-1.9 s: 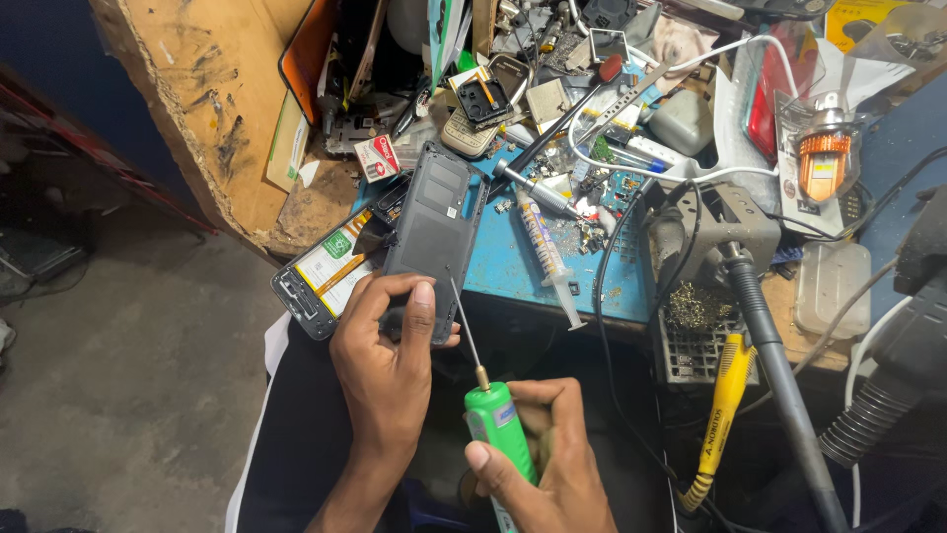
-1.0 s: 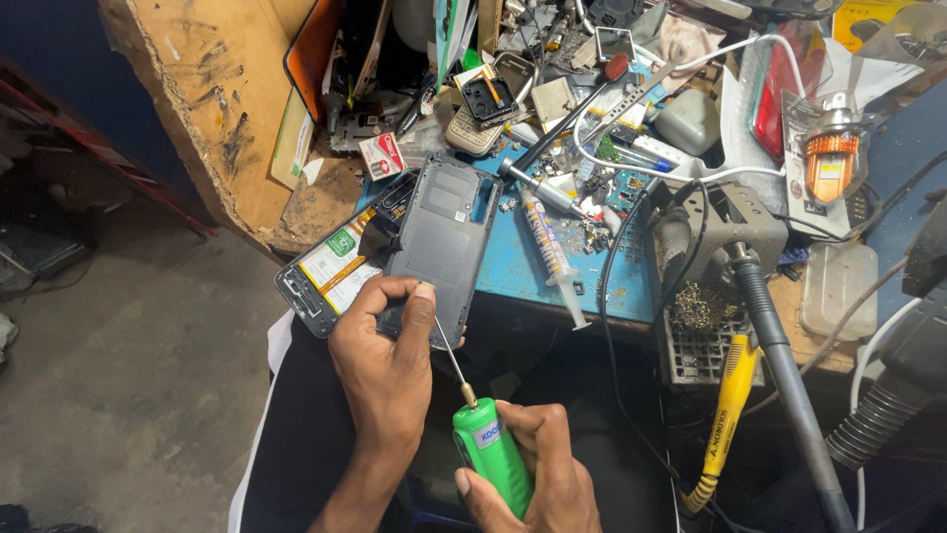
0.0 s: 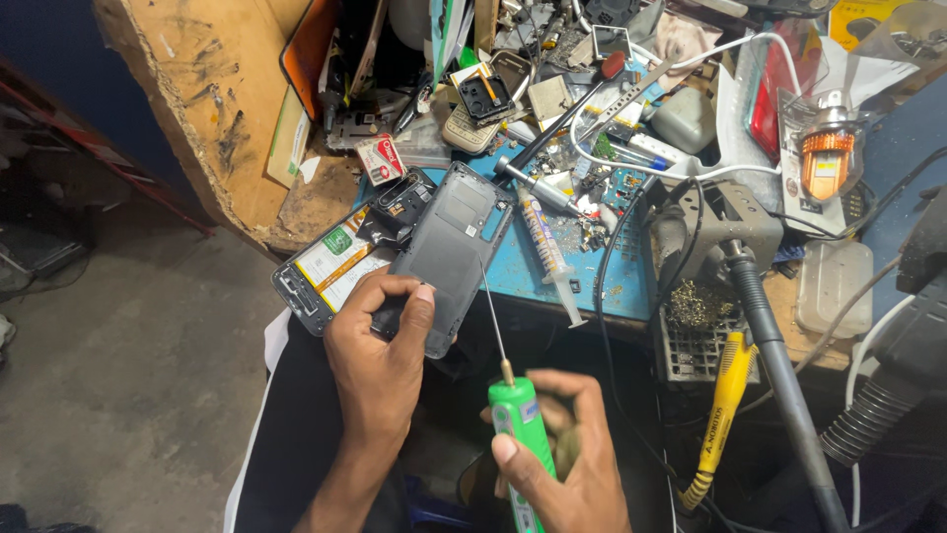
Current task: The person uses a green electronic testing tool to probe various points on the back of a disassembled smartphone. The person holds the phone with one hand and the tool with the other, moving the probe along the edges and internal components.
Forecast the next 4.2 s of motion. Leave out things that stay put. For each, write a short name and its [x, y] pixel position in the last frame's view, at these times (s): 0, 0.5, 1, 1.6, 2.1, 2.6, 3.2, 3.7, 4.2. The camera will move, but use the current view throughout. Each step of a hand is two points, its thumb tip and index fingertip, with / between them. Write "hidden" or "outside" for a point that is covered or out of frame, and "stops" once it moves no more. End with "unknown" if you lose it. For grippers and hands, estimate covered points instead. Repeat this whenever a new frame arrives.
green electronic tool with metal probe: [522, 438] [487, 381] [506, 362] [514, 356] [516, 364] [529, 405] [516, 394] [514, 394] [506, 398]
dark gray phone back cover: [445, 258] [443, 262] [449, 248] [449, 248] [450, 246] [435, 236] stops
left hand: [428, 288]/[419, 293] [411, 287]/[410, 321] [365, 312]/[371, 321] [400, 334]/[396, 349] [443, 307]/[418, 295] [432, 301]/[405, 284] [432, 308]/[401, 276] stops
right hand: [498, 430]/[532, 372] [460, 379]/[454, 311] [486, 353]/[475, 290] [498, 344]/[484, 287] [491, 353]/[491, 290] [518, 379]/[521, 328] [508, 358]/[504, 324] [507, 359]/[500, 330] [510, 353]/[498, 335]

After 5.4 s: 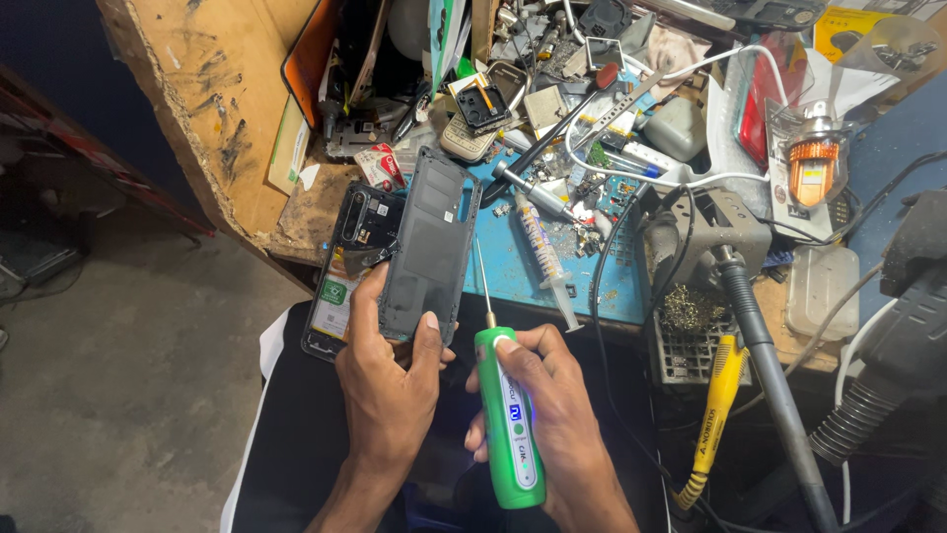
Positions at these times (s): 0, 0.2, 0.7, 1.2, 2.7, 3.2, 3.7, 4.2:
green electronic tool with metal probe: [507, 401] [506, 404] [489, 388] [501, 373] [494, 370] stops
dark gray phone back cover: [429, 247] [429, 249] [443, 275] [451, 268] [498, 256] [538, 253] stops
opened smartphone with exposed battery: [354, 272] [353, 274] [363, 277] [363, 277] [433, 262] [451, 274] stops
small red and white box: [379, 164] [379, 164] [379, 164] [379, 164] [379, 164] [379, 164] [378, 81] [397, 92]
left hand: [430, 318]/[393, 265] [432, 316]/[391, 263] [408, 312]/[403, 285] [358, 317]/[293, 277] [439, 341]/[396, 243] [386, 219]/[337, 168] [397, 101]/[368, 66] [419, 113]/[366, 81]
right hand: [508, 341]/[502, 350] [508, 344]/[502, 353] [471, 348]/[473, 309] [483, 342]/[473, 290] [464, 342]/[466, 288] [462, 343]/[457, 291] [467, 339]/[461, 286] [470, 334]/[464, 281]

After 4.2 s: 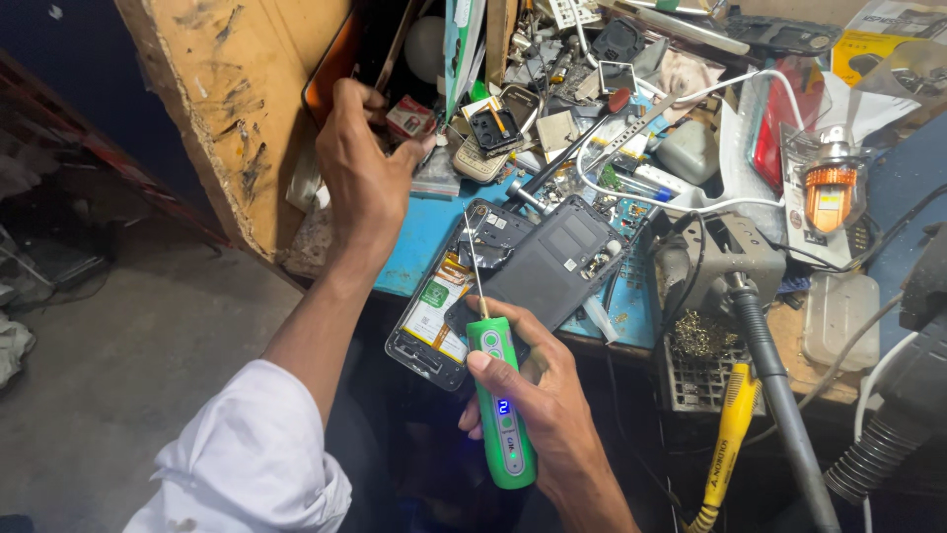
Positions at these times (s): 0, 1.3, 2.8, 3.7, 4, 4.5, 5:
green electronic tool with metal probe: [499, 389] [462, 384] [446, 378] stops
opened smartphone with exposed battery: [460, 293] [404, 293] [390, 306] stops
clear flux syringe: [596, 312] [596, 312] [596, 312] [596, 312] [593, 291] [638, 111] [582, 125]
silver and white glue tube: [528, 197] [528, 197] [596, 140] [580, 138] stops
left hand: [432, 137]/[382, 107] [387, 320]/[364, 276] [571, 136]/[567, 131] [585, 174]/[603, 188] [563, 271]/[571, 263] [592, 119]/[601, 100] [573, 106]/[586, 81]
right hand: [474, 358]/[471, 303] [420, 378]/[422, 318] [410, 365]/[403, 315] [414, 364]/[415, 314] [414, 366]/[412, 313] [411, 364]/[407, 314] [418, 368]/[416, 316]

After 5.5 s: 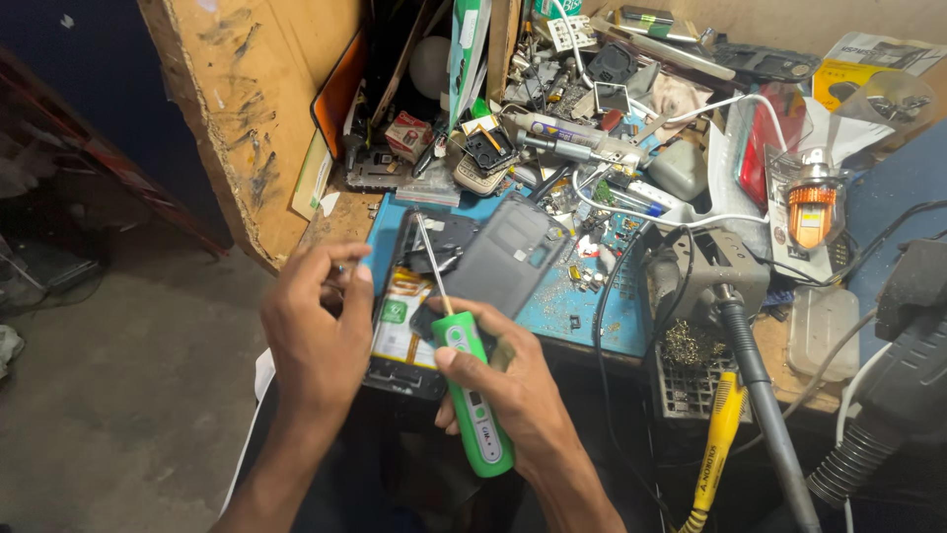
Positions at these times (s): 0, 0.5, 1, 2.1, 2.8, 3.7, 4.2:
green electronic tool with metal probe: [469, 382] [484, 379] [497, 388] [488, 397] [504, 397] [554, 447] [555, 450]
dark gray phone back cover: [497, 269] [497, 269] [497, 269] [497, 269] [497, 269] [496, 290] [504, 288]
opened smartphone with exposed battery: [419, 302] [442, 282] [428, 262] [437, 265] stops
left hand: [365, 264]/[364, 248] [411, 290]/[403, 267] [380, 259]/[380, 237] [402, 277]/[389, 256] [399, 323]/[384, 327] [482, 351]/[435, 308] [484, 345]/[450, 313]
right hand: [440, 353]/[432, 306] [464, 340]/[456, 300] [474, 357]/[472, 305] [468, 363]/[459, 318] [487, 363]/[477, 319] [568, 405]/[557, 348] [571, 409]/[559, 366]

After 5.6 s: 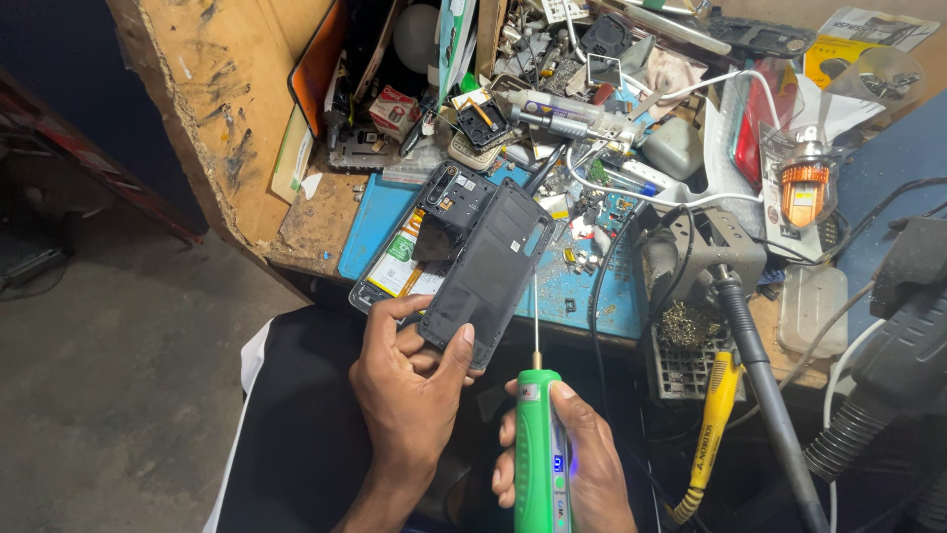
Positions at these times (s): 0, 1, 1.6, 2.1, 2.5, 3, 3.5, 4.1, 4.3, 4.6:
green electronic tool with metal probe: [540, 443] [531, 432] [530, 429] [529, 425] [530, 424] [530, 422] [531, 420] [531, 415] stops
right hand: [571, 385]/[513, 390] [567, 371]/[508, 376] [564, 368]/[509, 374] [562, 364]/[507, 372] [563, 359]/[506, 369] [564, 359]/[508, 368] [564, 356]/[506, 364] [564, 351]/[508, 361] stops

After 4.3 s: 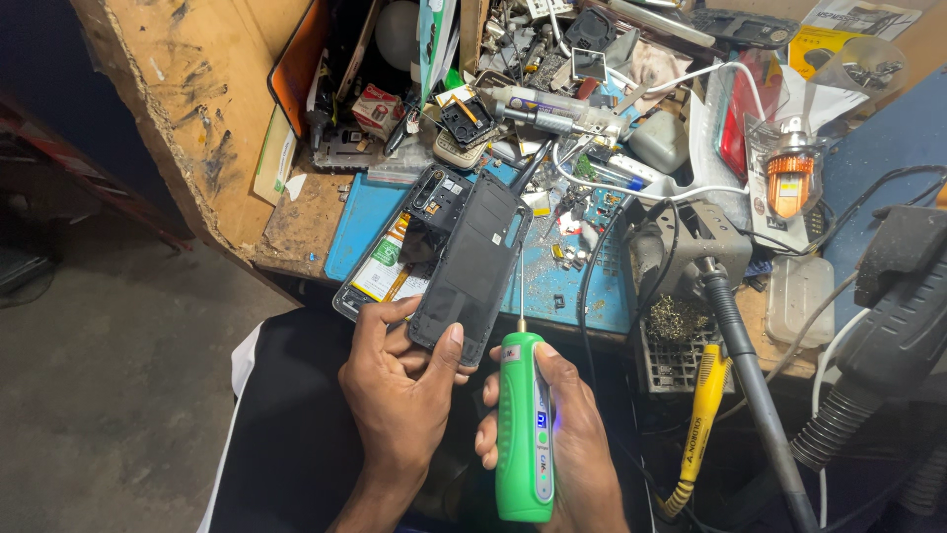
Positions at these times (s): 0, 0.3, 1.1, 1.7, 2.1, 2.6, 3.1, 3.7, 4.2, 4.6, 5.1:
green electronic tool with metal probe: [522, 410] [524, 408] [521, 410] [522, 420] [521, 418] [518, 426] [513, 458] [489, 456] [483, 464] [482, 464] [477, 469]
dark gray phone back cover: [471, 268] [470, 269] [471, 269] [469, 269] [470, 268] [471, 269] [465, 269] [472, 270] [479, 273] [485, 274] [489, 282]
left hand: [457, 328]/[423, 302] [458, 329]/[424, 303] [455, 329]/[422, 303] [454, 328]/[420, 304] [453, 328]/[420, 304] [453, 328]/[418, 304] [444, 321]/[406, 291] [448, 314]/[444, 310] [436, 307]/[435, 314] [435, 306]/[442, 307] [433, 312]/[445, 318]
right hand: [553, 344]/[498, 358] [553, 344]/[498, 357] [552, 347]/[500, 359] [552, 356]/[502, 364] [550, 353]/[498, 363] [550, 366]/[498, 371] [526, 409]/[516, 400] [454, 458]/[495, 409] [443, 470]/[488, 418] [449, 472]/[476, 424] [444, 469]/[474, 420]

